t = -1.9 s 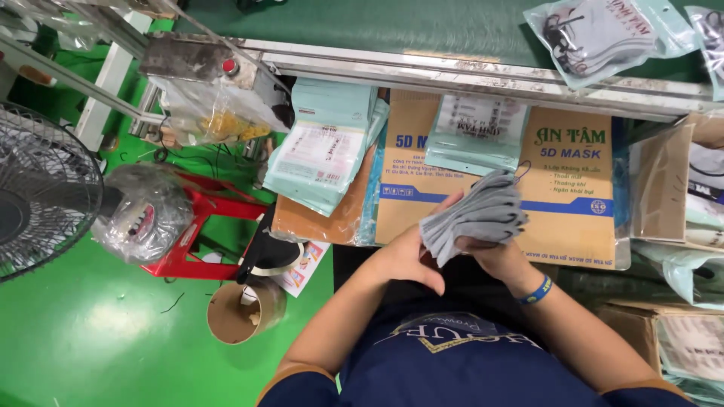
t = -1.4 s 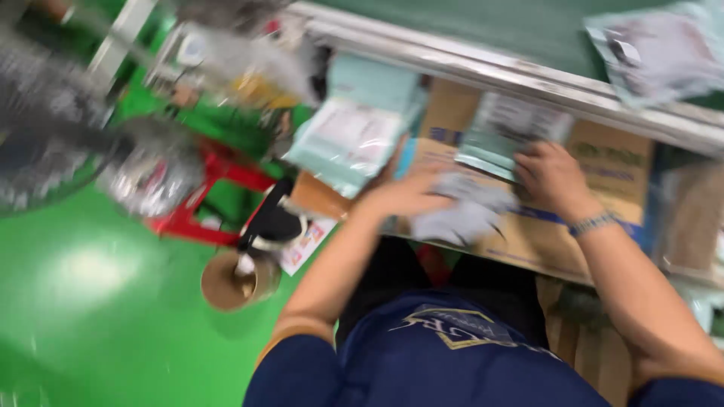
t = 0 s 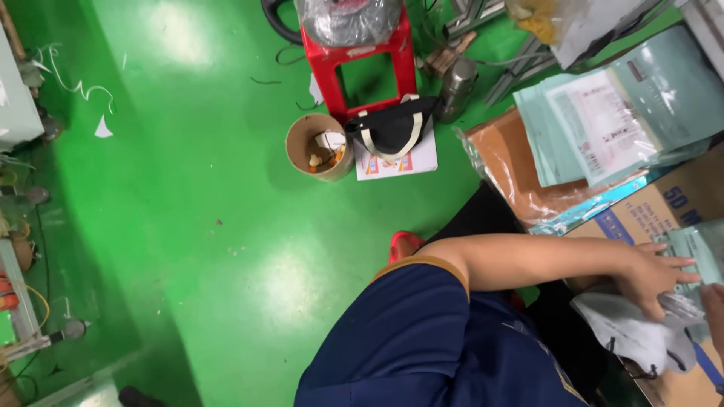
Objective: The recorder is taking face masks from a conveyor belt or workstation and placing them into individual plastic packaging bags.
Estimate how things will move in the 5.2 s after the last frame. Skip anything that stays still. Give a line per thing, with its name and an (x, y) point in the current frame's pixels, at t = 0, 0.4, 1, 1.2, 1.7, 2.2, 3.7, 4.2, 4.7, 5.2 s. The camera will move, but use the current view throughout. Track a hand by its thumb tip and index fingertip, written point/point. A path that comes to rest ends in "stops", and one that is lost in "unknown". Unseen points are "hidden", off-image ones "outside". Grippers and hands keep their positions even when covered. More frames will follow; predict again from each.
stack of grey masks: (639, 330) (626, 328) (630, 301) (620, 299) (635, 288) (721, 346) (571, 397) outside outside outside
teal plastic mask bag: (699, 254) outside outside outside outside (715, 343) outside outside outside outside
left hand: (656, 317)/(666, 297) (641, 321)/(654, 297) (691, 319)/(695, 308) (679, 319)/(677, 310) (697, 321)/(702, 308) (659, 329)/(678, 332) outside/(634, 406) (716, 336)/outside outside outside
right hand: (702, 290)/(697, 297) (721, 285)/outside outside outside (716, 353)/outside (644, 362)/(700, 346) outside outside outside outside

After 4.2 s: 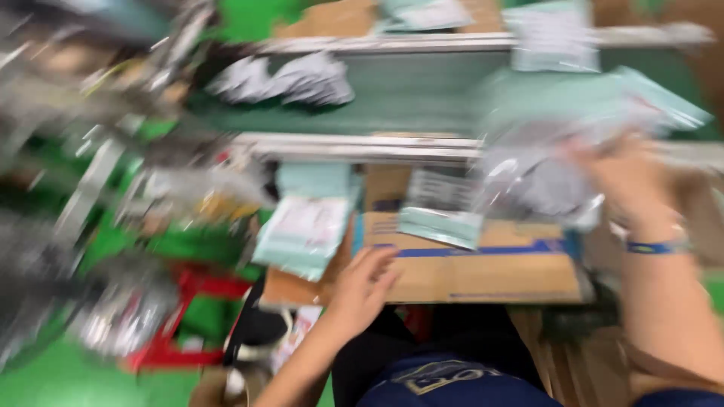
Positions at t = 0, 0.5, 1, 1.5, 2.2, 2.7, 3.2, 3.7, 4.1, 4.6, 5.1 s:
stack of grey masks: (537, 181) (556, 117) (556, 117) (556, 117) (556, 117) (556, 117) hidden hidden hidden hidden hidden
teal plastic mask bag: (543, 153) (556, 116) (556, 116) (556, 116) (556, 116) (556, 116) hidden hidden hidden hidden hidden
stack of grey masks: (311, 79) (311, 76) (412, 109) (425, 243) (431, 274) (436, 311) (446, 288) (420, 255) (434, 234) (472, 259) (482, 323)
teal plastic mask bag: (441, 206) (441, 206) (441, 206) (441, 206) (441, 206) (441, 206) (446, 201) (458, 231) (490, 216) (460, 258) (481, 314)
left hand: (396, 275)/(393, 251) (335, 115)/(323, 71) (401, 110)/(390, 110) (418, 278)/(408, 221) (423, 290)/(419, 255) (412, 307)/(419, 277) (440, 286)/(442, 269) (412, 250)/(412, 237) (431, 247)/(431, 230) (463, 279)/(471, 270) (452, 315)/(457, 293)
right hand: (564, 166)/(595, 149) (536, 210)/(535, 200) (429, 214)/(452, 155) (424, 273)/(427, 235) (438, 286)/(434, 252) (451, 263)/(446, 249) (454, 219)/(450, 213) (457, 232)/(448, 222) (440, 253)/(440, 220) (449, 306)/(440, 264) (485, 312)/(478, 296)

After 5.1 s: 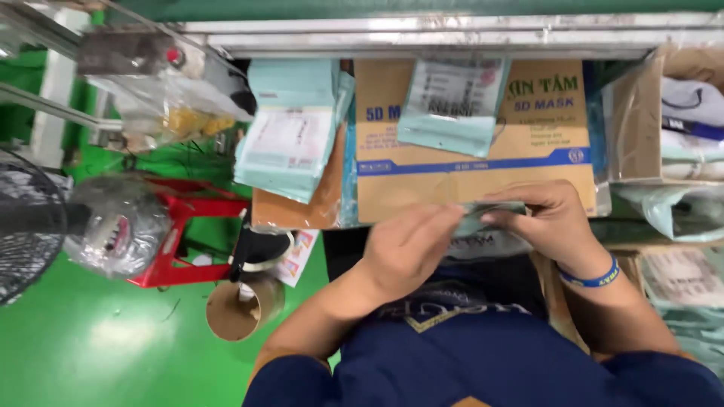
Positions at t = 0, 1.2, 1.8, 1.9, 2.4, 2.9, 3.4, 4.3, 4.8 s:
stack of grey masks: (486, 240) (541, 98) stops
teal plastic mask bag: (486, 231) (545, 95) stops
stack of grey masks: hidden outside outside outside (414, 151) (417, 168) (422, 185) (406, 162) (439, 175)
left hand: (454, 234)/(461, 211) (384, 37)/outside outside outside (412, 177)/(407, 113) (407, 191)/(405, 146) (415, 185)/(413, 157) (403, 189)/(397, 151) (408, 199)/(401, 149)
right hand: (490, 226)/(484, 210) (623, 91)/(654, 74) (428, 90)/(452, 18) (396, 110)/(438, 6) (430, 162)/(426, 124) (447, 181)/(437, 151) (447, 196)/(428, 156) (420, 204)/(417, 167) (431, 193)/(423, 176)

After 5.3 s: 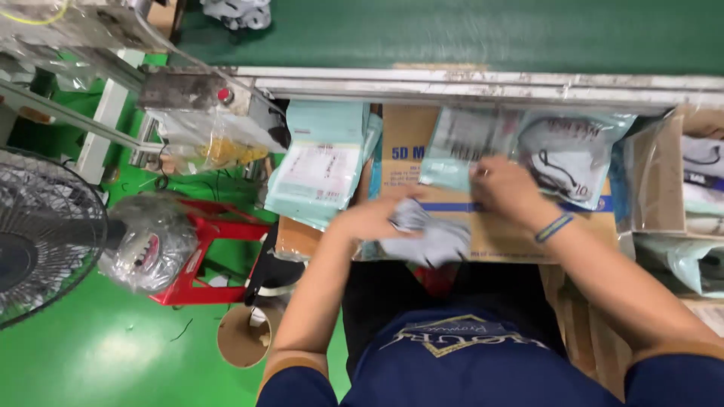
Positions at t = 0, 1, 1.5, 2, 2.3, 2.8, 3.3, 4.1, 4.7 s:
stack of grey masks: (562, 155) (562, 155) (562, 155) (562, 155) (562, 155) (562, 155) (562, 155) (621, 40) outside
teal plastic mask bag: (566, 156) (566, 156) (566, 156) (566, 156) (566, 156) (566, 156) (566, 156) (634, 37) outside
stack of grey masks: (428, 235) (427, 193) (452, 201) (474, 185) (475, 220) (478, 288) (495, 278) (583, 138) (649, 35)
teal plastic mask bag: (469, 147) (486, 154) (508, 155) (468, 182) (444, 287) (484, 279) (494, 268) (588, 128) (651, 33)
left hand: (419, 237)/(422, 193) (409, 195)/(414, 178) (453, 221)/(452, 202) (429, 227)/(444, 217) (482, 306)/(484, 295) (478, 268)/(478, 261) (465, 255)/(453, 249) (399, 223)/(398, 208) (327, 5)/outside
right hand: (474, 181)/(476, 176) (441, 190)/(436, 169) (461, 206)/(459, 170) (450, 258)/(445, 239) (484, 306)/(472, 262) (506, 269)/(500, 259) (536, 248)/(526, 240) unknown

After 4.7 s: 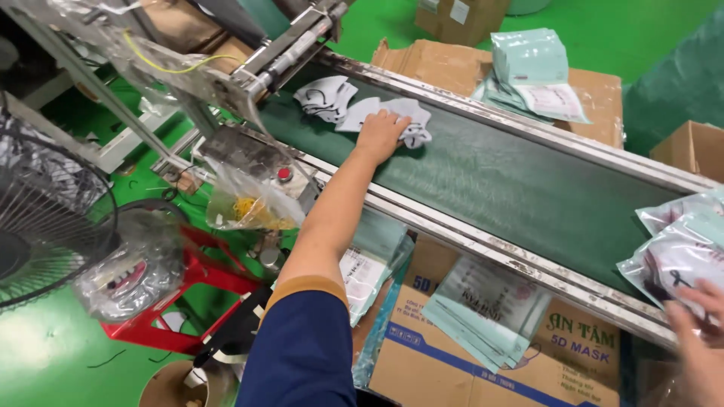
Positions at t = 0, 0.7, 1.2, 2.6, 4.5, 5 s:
stack of grey masks: (390, 120) (461, 344) (452, 374) outside hidden outside
teal plastic mask bag: (486, 311) (486, 311) (486, 311) (486, 311) outside outside
left hand: (403, 138)/(408, 120) (451, 370)/(428, 286) (430, 378)/(442, 343) outside/(426, 390) unknown
right hand: (669, 307)/(678, 292) (482, 383)/(485, 345) (456, 395)/(476, 354) (479, 380)/(480, 358) outside outside

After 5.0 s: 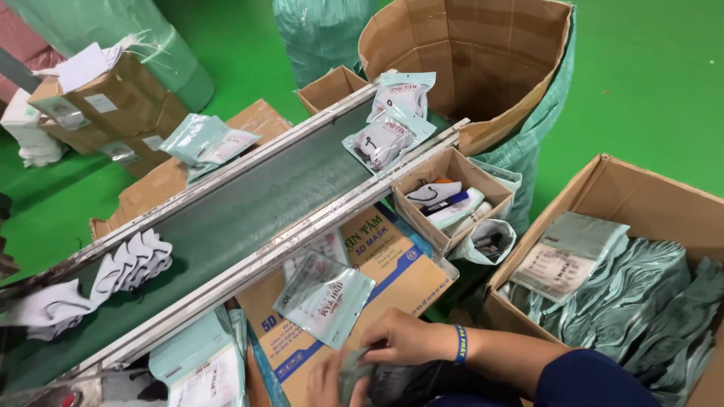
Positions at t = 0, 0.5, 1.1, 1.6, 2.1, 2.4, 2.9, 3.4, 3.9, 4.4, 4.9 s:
stack of grey masks: (390, 379) (389, 393) (385, 300) (311, 191) stops
teal plastic mask bag: (373, 375) (377, 394) (375, 285) (311, 187) stops
stack of grey masks: (132, 263) (132, 263) (132, 263) (132, 263) (148, 254) (253, 236) (299, 342) (303, 349) (336, 356) (307, 323) (327, 354)
left hand: (361, 381)/(340, 353) (343, 404)/(338, 399) (288, 358)/(287, 352) (180, 291)/(137, 272) (156, 253)/(151, 252) (251, 251)/(244, 252) (312, 361)/(279, 322) (321, 363)/(296, 339) (333, 365)/(311, 340) (320, 380)/(277, 332) (323, 359)/(305, 332)
right hand: (365, 364)/(368, 355) (371, 368)/(366, 364) (395, 282)/(384, 272) (408, 241)/(399, 232) (400, 247)/(394, 246) (294, 307)/(273, 243) (323, 341)/(299, 313) (338, 363)/(308, 330) (350, 358)/(330, 342) (334, 341)/(319, 313) (359, 310)/(346, 303)

